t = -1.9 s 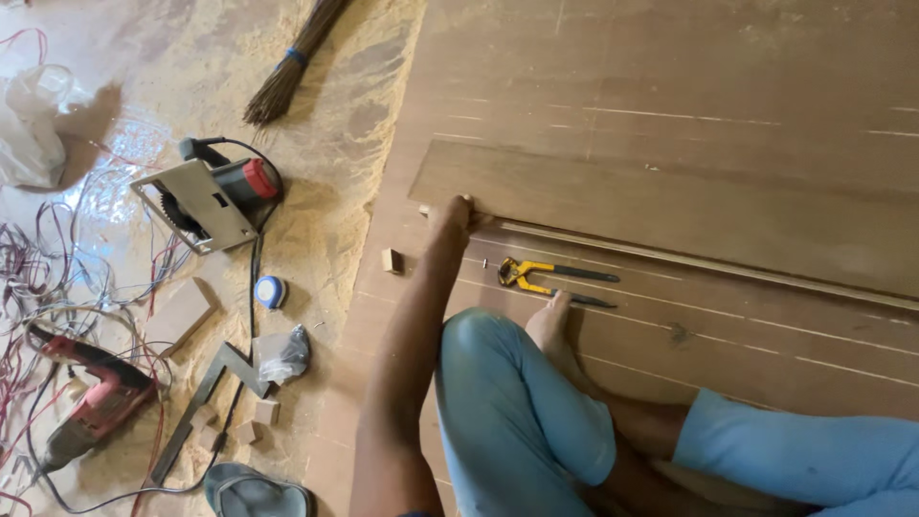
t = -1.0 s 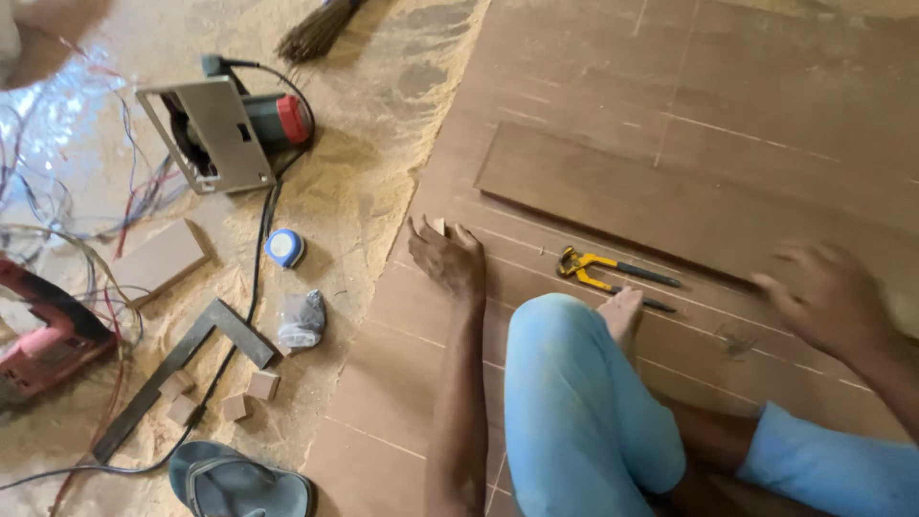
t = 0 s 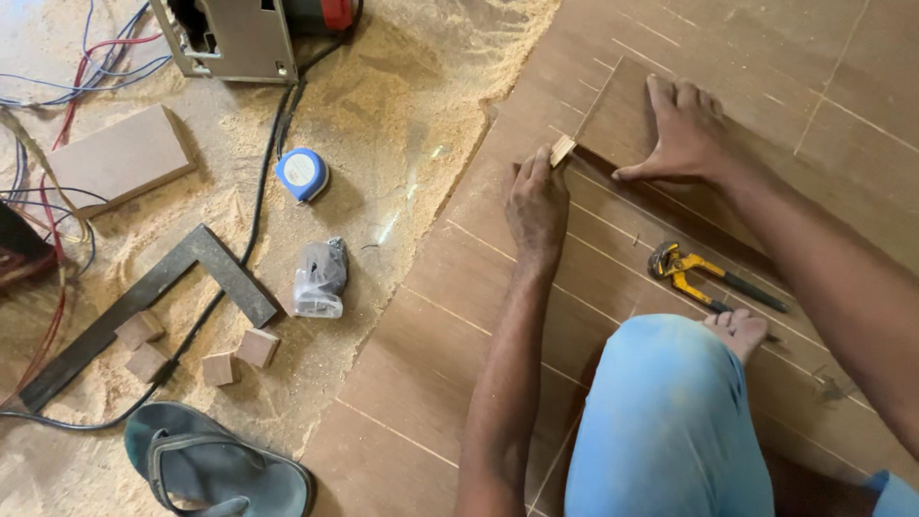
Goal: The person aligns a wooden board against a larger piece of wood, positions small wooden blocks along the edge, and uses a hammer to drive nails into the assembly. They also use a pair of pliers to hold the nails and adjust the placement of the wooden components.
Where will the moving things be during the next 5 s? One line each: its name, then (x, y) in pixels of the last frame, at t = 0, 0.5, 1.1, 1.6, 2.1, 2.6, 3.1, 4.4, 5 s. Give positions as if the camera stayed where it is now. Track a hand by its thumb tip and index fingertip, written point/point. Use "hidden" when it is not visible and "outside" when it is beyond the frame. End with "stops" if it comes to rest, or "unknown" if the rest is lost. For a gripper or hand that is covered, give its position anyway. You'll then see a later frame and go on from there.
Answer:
small wooden block: (561, 149) (569, 144) (575, 141) stops
left hand: (562, 160)/(546, 146) (572, 160)/(562, 136) (571, 153)/(570, 125) (573, 151)/(571, 126) (574, 149)/(571, 127) (574, 149)/(569, 129) (580, 151)/(570, 129) (582, 147)/(574, 116) (565, 162)/(574, 119)
right hand: (621, 179)/(656, 72) (624, 176)/(649, 75) (626, 175)/(648, 76) (625, 177)/(642, 80) stops

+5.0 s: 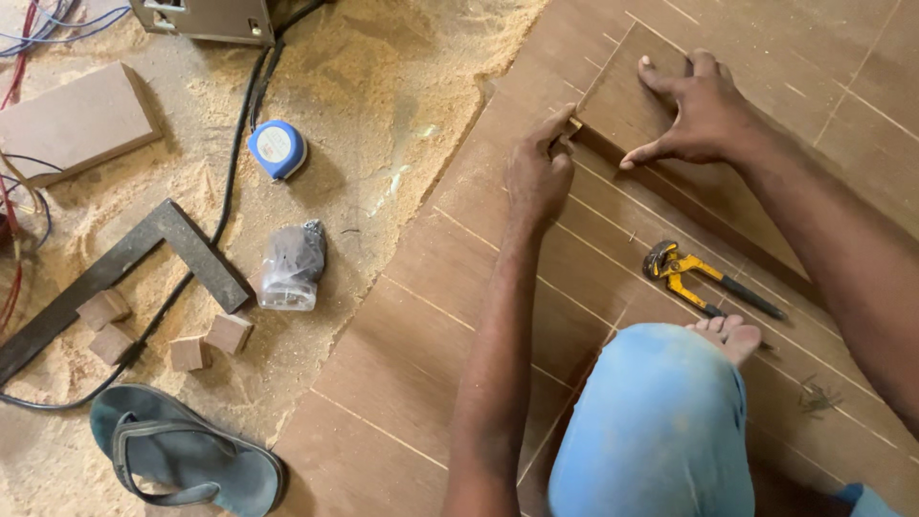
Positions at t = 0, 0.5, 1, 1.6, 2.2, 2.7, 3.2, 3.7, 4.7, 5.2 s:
left hand: (556, 149)/(570, 101) (558, 154)/(567, 105) (572, 134)/(568, 105) (576, 132)/(571, 105) (571, 130)/(569, 105) (571, 132)/(568, 104) (569, 134)/(567, 106) (563, 130)/(565, 107) (578, 121)/(570, 104) (582, 121)/(572, 104)

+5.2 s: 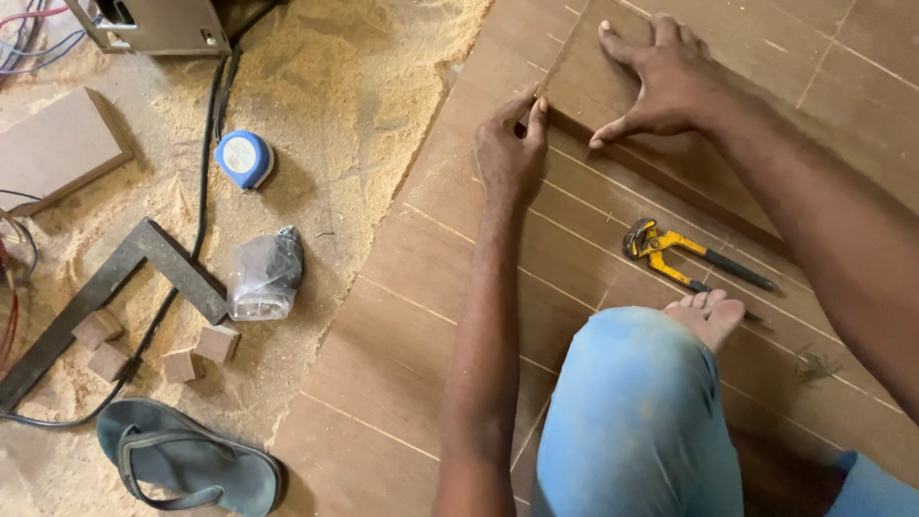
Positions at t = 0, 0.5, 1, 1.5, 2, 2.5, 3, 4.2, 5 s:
left hand: (545, 98)/(534, 82) (546, 87)/(539, 83) (558, 93)/(527, 93) (526, 95)/(528, 101) (513, 118)/(520, 92) (503, 130)/(518, 93) (513, 108)/(520, 85) (538, 98)/(516, 103) (530, 105)/(506, 105)
right hand: (597, 150)/(604, 28) (594, 151)/(601, 30) (596, 153)/(606, 33) (594, 154)/(602, 30) (590, 156)/(599, 34) (586, 156)/(597, 37) (589, 157)/(596, 37) (586, 161)/(602, 46) (628, 196)/(663, 69)

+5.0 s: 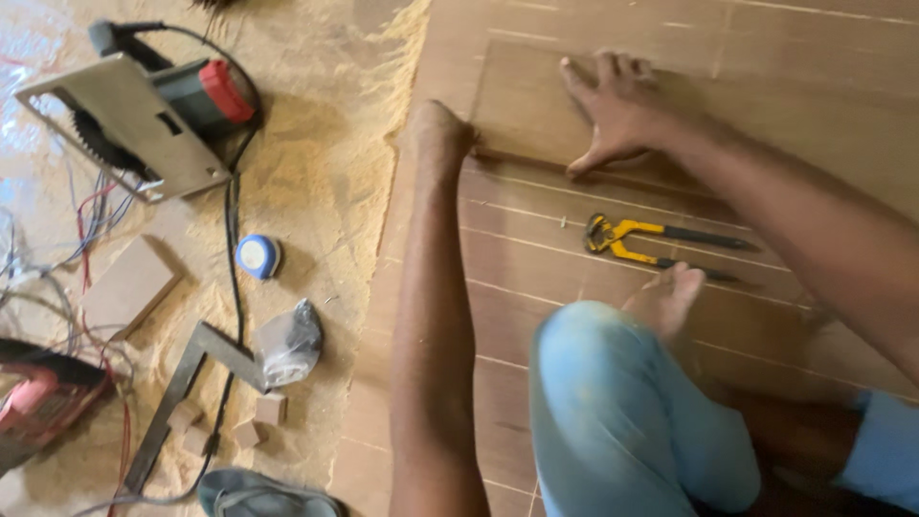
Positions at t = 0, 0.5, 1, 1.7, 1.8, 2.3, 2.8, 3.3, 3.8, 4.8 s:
small metal nail: hidden hidden hidden hidden hidden hidden hidden (809, 316) (791, 311) (830, 302)
left hand: (473, 132)/(451, 139) (500, 135)/(474, 136) (465, 132)/(449, 140) (447, 113)/(445, 116) (468, 116)/(472, 107) (747, 202)/(747, 189) (811, 274)/(803, 261) (815, 313)/(798, 298) (788, 283)/(773, 277) (837, 310)/(847, 292)
right hand: (575, 183)/(566, 62) (896, 218)/(913, 191) outside (801, 331)/(812, 309) (804, 325)/(812, 305) (806, 333)/(823, 321) (801, 326)/(807, 312) (825, 317)/(825, 315) (810, 327)/(809, 315) (834, 309)/(814, 309)

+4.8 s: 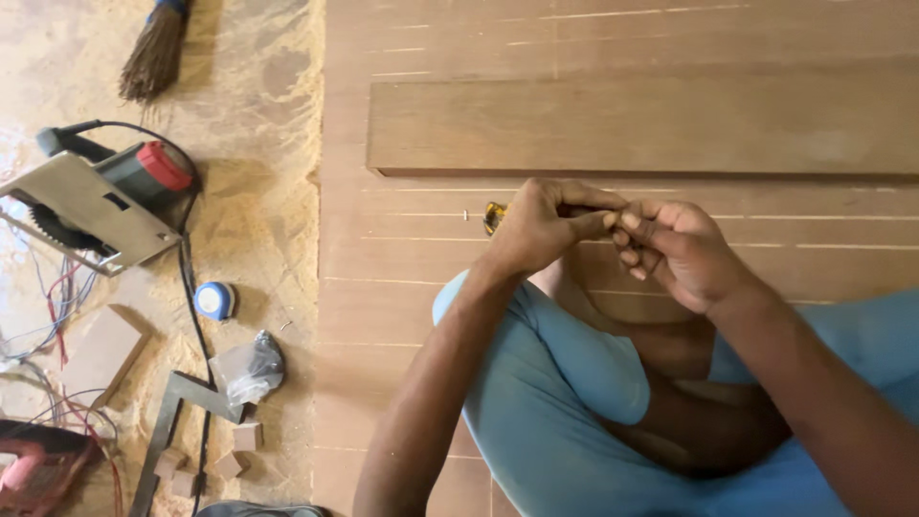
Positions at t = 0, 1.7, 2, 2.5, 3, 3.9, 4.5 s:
wooden-handled hammer: hidden outside outside (773, 191) (587, 141) (393, 156) (390, 160)
small metal nail: (617, 214) hidden hidden (368, 158) (379, 157) stops
right hand: (630, 219)/(618, 224) outside (699, 181)/(715, 181) (690, 188)/(704, 174) (605, 211)/(591, 181) (431, 198)/(406, 138) (421, 196)/(389, 141)

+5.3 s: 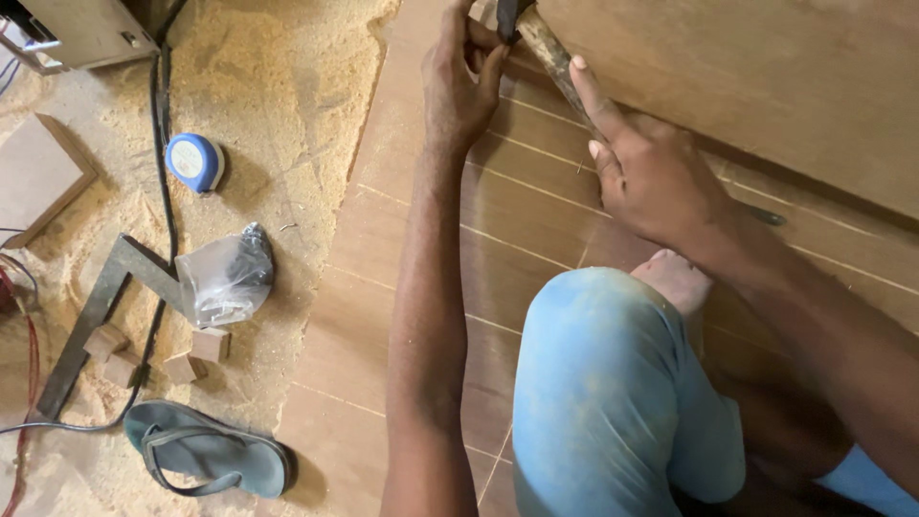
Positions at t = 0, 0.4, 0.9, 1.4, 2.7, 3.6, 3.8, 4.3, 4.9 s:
wooden-handled hammer: (567, 75) (565, 63) (568, 68) (658, 45) (636, 19) (632, 19) (632, 17) (630, 10) (622, 1)
left hand: (499, 46)/outside (498, 45)/(481, 4) (499, 47)/(482, 13) (477, 62)/(472, 12) (479, 54)/(466, 7) (480, 57)/(459, 22) (486, 61)/(462, 32) (478, 61)/(465, 37) (473, 62)/(469, 46)
right hand: (589, 146)/(582, 51) (590, 140)/(581, 43) (594, 142)/(586, 49) (652, 113)/(679, 1) (587, 87)/(623, 10) (587, 91)/outside (587, 90)/outside (588, 92)/(626, 5) (585, 96)/(613, 12)

